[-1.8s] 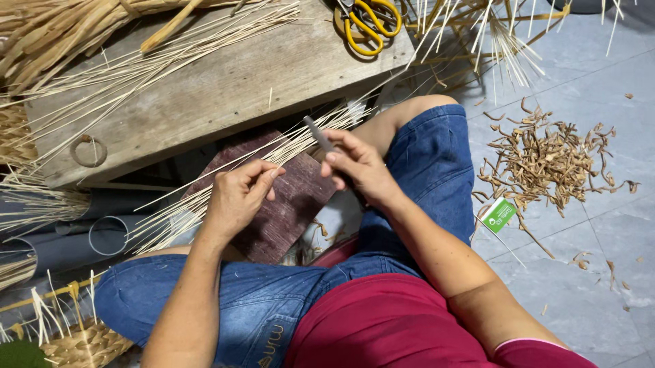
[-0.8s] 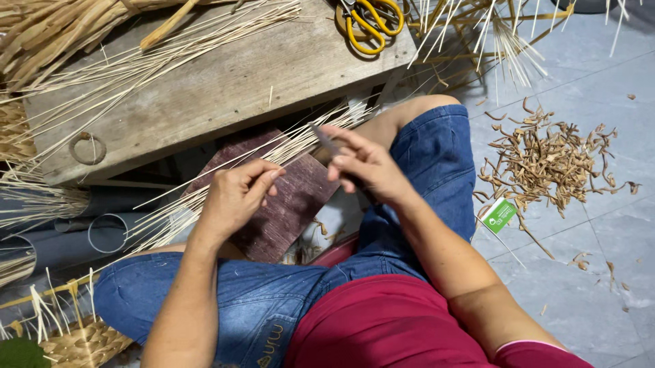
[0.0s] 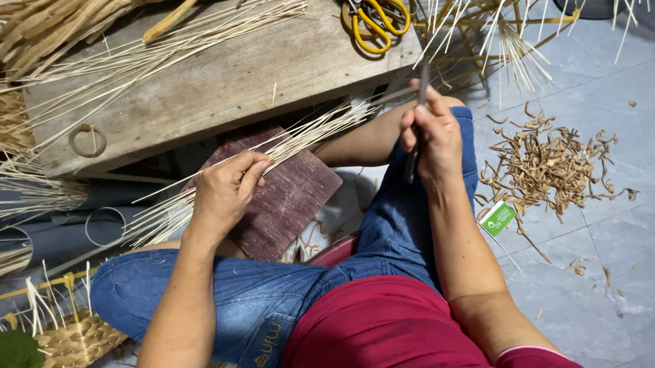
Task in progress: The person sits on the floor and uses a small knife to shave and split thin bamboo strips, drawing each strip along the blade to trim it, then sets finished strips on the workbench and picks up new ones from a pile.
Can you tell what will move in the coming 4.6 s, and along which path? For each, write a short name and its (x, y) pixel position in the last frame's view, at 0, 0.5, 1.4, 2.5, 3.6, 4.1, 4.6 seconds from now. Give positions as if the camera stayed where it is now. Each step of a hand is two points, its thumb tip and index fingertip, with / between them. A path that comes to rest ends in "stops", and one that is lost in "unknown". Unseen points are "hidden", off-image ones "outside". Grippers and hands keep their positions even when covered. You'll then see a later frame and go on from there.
small knife with dark handle: (419, 123) (355, 154) (353, 156) (376, 138) (418, 121) (364, 145) (356, 157)
thin bamboo strip: (312, 133) (320, 140) (316, 147) (312, 150) (302, 140) (315, 135) (298, 127)
left hand: (266, 162)/(268, 159) (274, 166)/(278, 161) (284, 169)/(286, 168) (276, 175)/(282, 180) (271, 157)/(276, 161) (285, 153)/(281, 149) (297, 137)/(315, 127)
right hand: (416, 109)/(411, 84) (349, 149)/(338, 126) (347, 149)/(337, 127) (374, 132)/(366, 108) (415, 102)/(416, 76) (359, 136)/(351, 112) (358, 144)/(346, 121)

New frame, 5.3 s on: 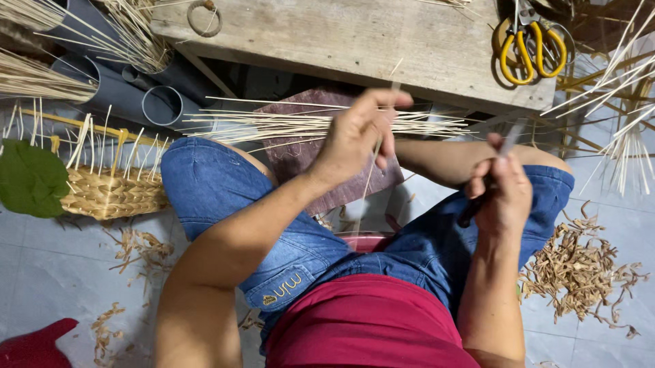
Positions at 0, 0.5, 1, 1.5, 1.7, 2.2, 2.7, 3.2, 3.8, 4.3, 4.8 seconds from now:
small knife with dark handle: (491, 174) (436, 172) (527, 178) (606, 207) (577, 203) (459, 170) (551, 186) (495, 188) (443, 171) (482, 171) (578, 191)
thin bamboo strip: (381, 138) (443, 148) (447, 153) (427, 131) (429, 115) (432, 153) (440, 156) (431, 116) (443, 149) (443, 154) (351, 113)
left hand: (391, 114)/(405, 104) (383, 172)/(386, 179) (322, 160)/(327, 166) (305, 148)/(311, 155) (321, 146)/(327, 156) (334, 165)/(337, 174) (316, 157)/(319, 164) (345, 152)/(350, 164) (394, 161)/(397, 150) (364, 162)/(367, 171) (317, 126)/(322, 134)
right hand: (500, 160)/(493, 138) (436, 165)/(433, 145) (532, 167)/(535, 147) (625, 194)/(644, 177) (578, 189)/(593, 161) (461, 161)/(450, 144) (564, 176)/(573, 156) (505, 182)/(508, 150) (444, 162)/(439, 138) (488, 161)/(485, 142) (602, 179)/(612, 164)

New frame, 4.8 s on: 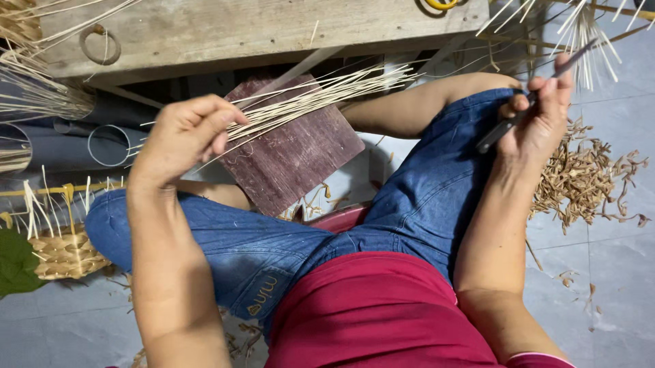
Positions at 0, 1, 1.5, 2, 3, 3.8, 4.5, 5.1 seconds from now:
small knife with dark handle: (534, 97) (487, 93) (478, 97) (473, 97) (459, 100) (462, 98) (461, 96) (447, 93)
thin bamboo strip: (268, 90) (172, 124) (134, 137) (173, 126) hidden hidden hidden hidden
right hand: (553, 77)/(561, 57) (495, 81)/(496, 65) (484, 85)/(484, 69) (480, 85)/(480, 68) (463, 89)/(460, 74) (464, 91)/(461, 74) (459, 89)/(457, 73) (448, 80)/(444, 66)

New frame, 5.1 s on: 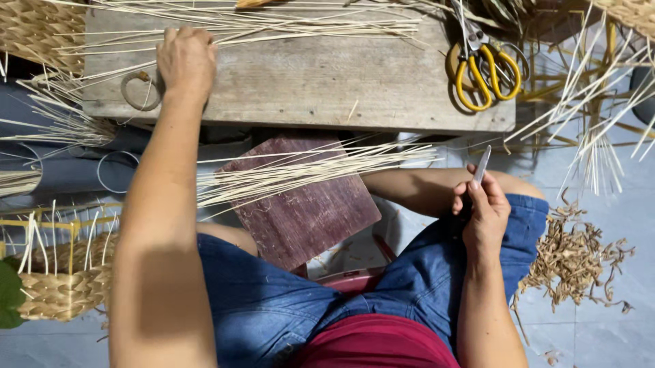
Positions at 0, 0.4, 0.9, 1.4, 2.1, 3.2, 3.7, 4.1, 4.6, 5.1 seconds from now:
small knife with dark handle: (472, 192) (471, 189) (469, 190) (467, 193) (397, 199) (519, 205) (392, 214) (444, 199) (516, 221) (403, 215)
thin bamboo strip: hidden hidden hidden (202, 91) (380, 173) (375, 187) (387, 198) (394, 197) (388, 188) (425, 199)
left hand: (217, 43)/(211, 37) (216, 31)/(216, 33) (200, 6)/(202, 5) (194, 94)/(193, 93) (295, 197)/(291, 194) (299, 199)/(303, 200) (337, 217)/(335, 205) (321, 211)/(328, 203) (322, 203)/(326, 195) (335, 215)/(338, 203)
right hand: (474, 182)/(471, 166) (472, 180)/(469, 166) (471, 180)/(467, 166) (468, 184)/(463, 171) (393, 192)/(389, 161) (538, 184)/(544, 158) (388, 206)/(383, 180) (447, 188)/(445, 165) (532, 201)/(536, 167) (400, 204)/(388, 181)

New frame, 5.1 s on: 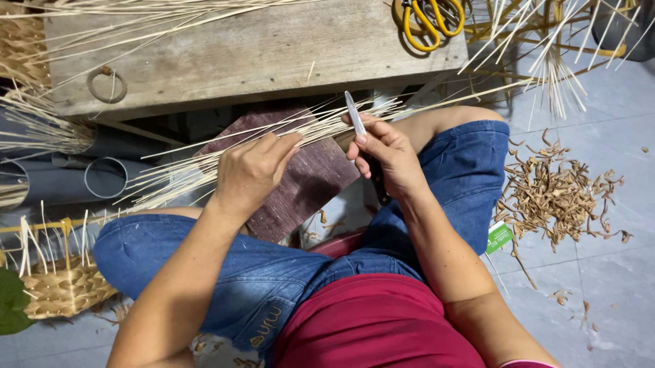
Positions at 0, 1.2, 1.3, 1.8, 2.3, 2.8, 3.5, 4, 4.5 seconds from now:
small knife with dark handle: (365, 146) (457, 130) (403, 136) (360, 148) (374, 143) (355, 151) (445, 131) (350, 154) (359, 155)
thin bamboo strip: (379, 121) (299, 107) (313, 114) (340, 132) (337, 133) (334, 134) (333, 125) (334, 133) (326, 117)
left hand: (298, 152)/(298, 140) (256, 140)/(268, 148) (270, 142)/(281, 151) (286, 156)/(292, 168) (281, 160)/(287, 171) (308, 150)/(313, 149) (283, 144)/(288, 147) (306, 149)/(307, 151) (295, 137)/(296, 136)
right hand: (359, 135)/(346, 117) (469, 99)/(468, 79) (404, 123)/(403, 96) (357, 138)/(348, 122) (372, 132)/(363, 118) (355, 144)/(344, 128) (453, 101)/(454, 76) (348, 147)/(340, 122) (355, 152)/(364, 103)

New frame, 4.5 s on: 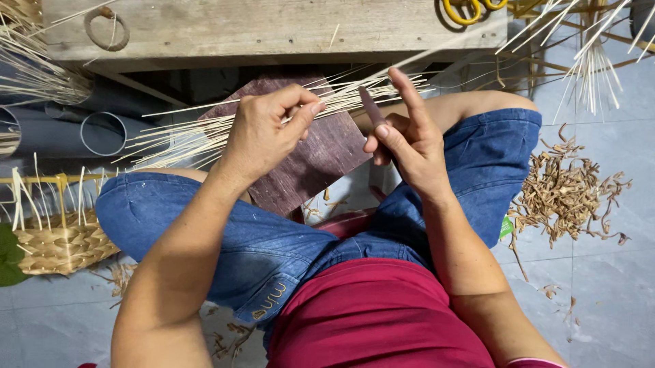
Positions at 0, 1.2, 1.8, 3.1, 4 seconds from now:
small knife with dark handle: (384, 133) (446, 127) (462, 113) (393, 128) (384, 145)
thin bamboo strip: (353, 87) (355, 91) (353, 104) (337, 75) (381, 109)
left hand: (318, 107)/(318, 105) (319, 109)/(318, 110) (311, 114)/(313, 112) (325, 85)/(343, 81) (342, 137)/(350, 138)
right hand: (380, 128)/(396, 75) (451, 110)/(458, 77) (473, 93)/(473, 72) (403, 108)/(398, 81) (381, 139)/(372, 105)

